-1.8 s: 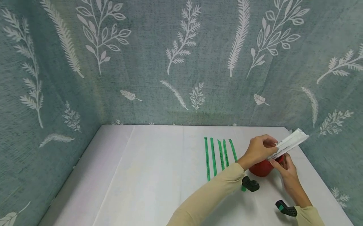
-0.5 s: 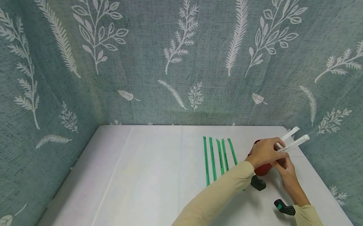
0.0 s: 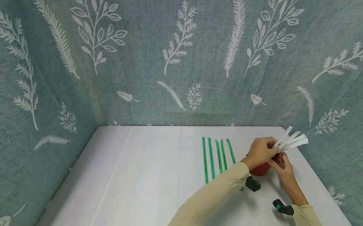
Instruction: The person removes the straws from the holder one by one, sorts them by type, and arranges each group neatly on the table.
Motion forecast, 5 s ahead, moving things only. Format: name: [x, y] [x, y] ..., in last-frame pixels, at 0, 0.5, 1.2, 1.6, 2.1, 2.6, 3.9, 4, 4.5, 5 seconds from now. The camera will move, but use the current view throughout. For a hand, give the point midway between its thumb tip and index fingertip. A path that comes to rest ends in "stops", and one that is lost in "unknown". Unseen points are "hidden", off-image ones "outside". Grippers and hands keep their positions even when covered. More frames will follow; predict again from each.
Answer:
white paper-wrapped straw: [282, 144] [267, 137] [259, 127] [251, 123] [233, 130] [223, 135] [203, 148] [203, 149] [197, 151] [198, 157]
left hand: [273, 146] [265, 137] [254, 120] [245, 115] [229, 119] [220, 121] [202, 133] [201, 134] [195, 137] [195, 143]

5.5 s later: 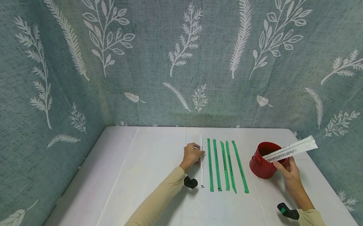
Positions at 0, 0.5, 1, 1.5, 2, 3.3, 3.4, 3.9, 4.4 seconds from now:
left hand: [198, 149] [197, 149] [202, 148] [217, 147] [232, 144] [277, 148] [278, 149] [282, 152] [280, 155]

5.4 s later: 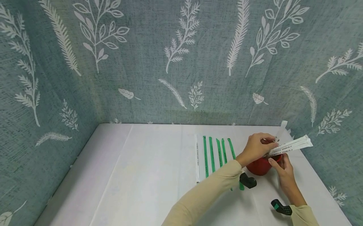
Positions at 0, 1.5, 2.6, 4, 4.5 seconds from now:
white paper-wrapped straw: [276, 139] [233, 126] [207, 138] [191, 153] [190, 158]
left hand: [272, 142] [232, 119] [204, 127] [187, 141] [186, 146]

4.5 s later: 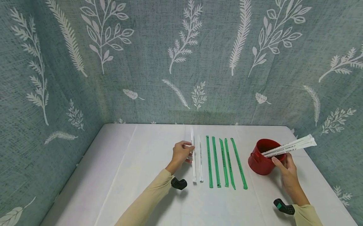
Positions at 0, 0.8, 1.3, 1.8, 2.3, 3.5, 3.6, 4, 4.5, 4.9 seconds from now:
left hand: [189, 145] [190, 148] [189, 146] [193, 141] [207, 137] [244, 136] [248, 136] [261, 139] [276, 145] [282, 149]

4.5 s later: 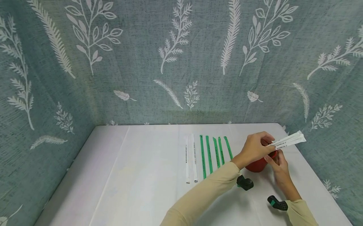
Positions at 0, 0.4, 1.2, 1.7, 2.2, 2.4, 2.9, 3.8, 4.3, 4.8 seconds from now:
white paper-wrapped straw: hidden hidden [285, 148] [282, 142] [272, 131] [270, 128] [256, 121] [226, 130] [204, 139] [189, 146]
left hand: [268, 143] [274, 146] [275, 150] [273, 143] [266, 128] [262, 123] [247, 111] [215, 117] [196, 123] [182, 129]

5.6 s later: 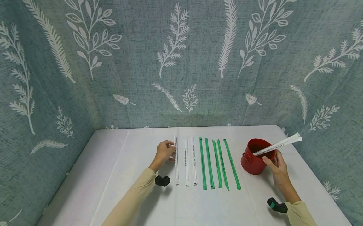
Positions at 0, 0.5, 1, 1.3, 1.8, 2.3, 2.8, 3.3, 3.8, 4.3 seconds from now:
left hand: [171, 145] [169, 148] [176, 143] [184, 140] [199, 136] [214, 132] [229, 129] [242, 130] [260, 135] [271, 144]

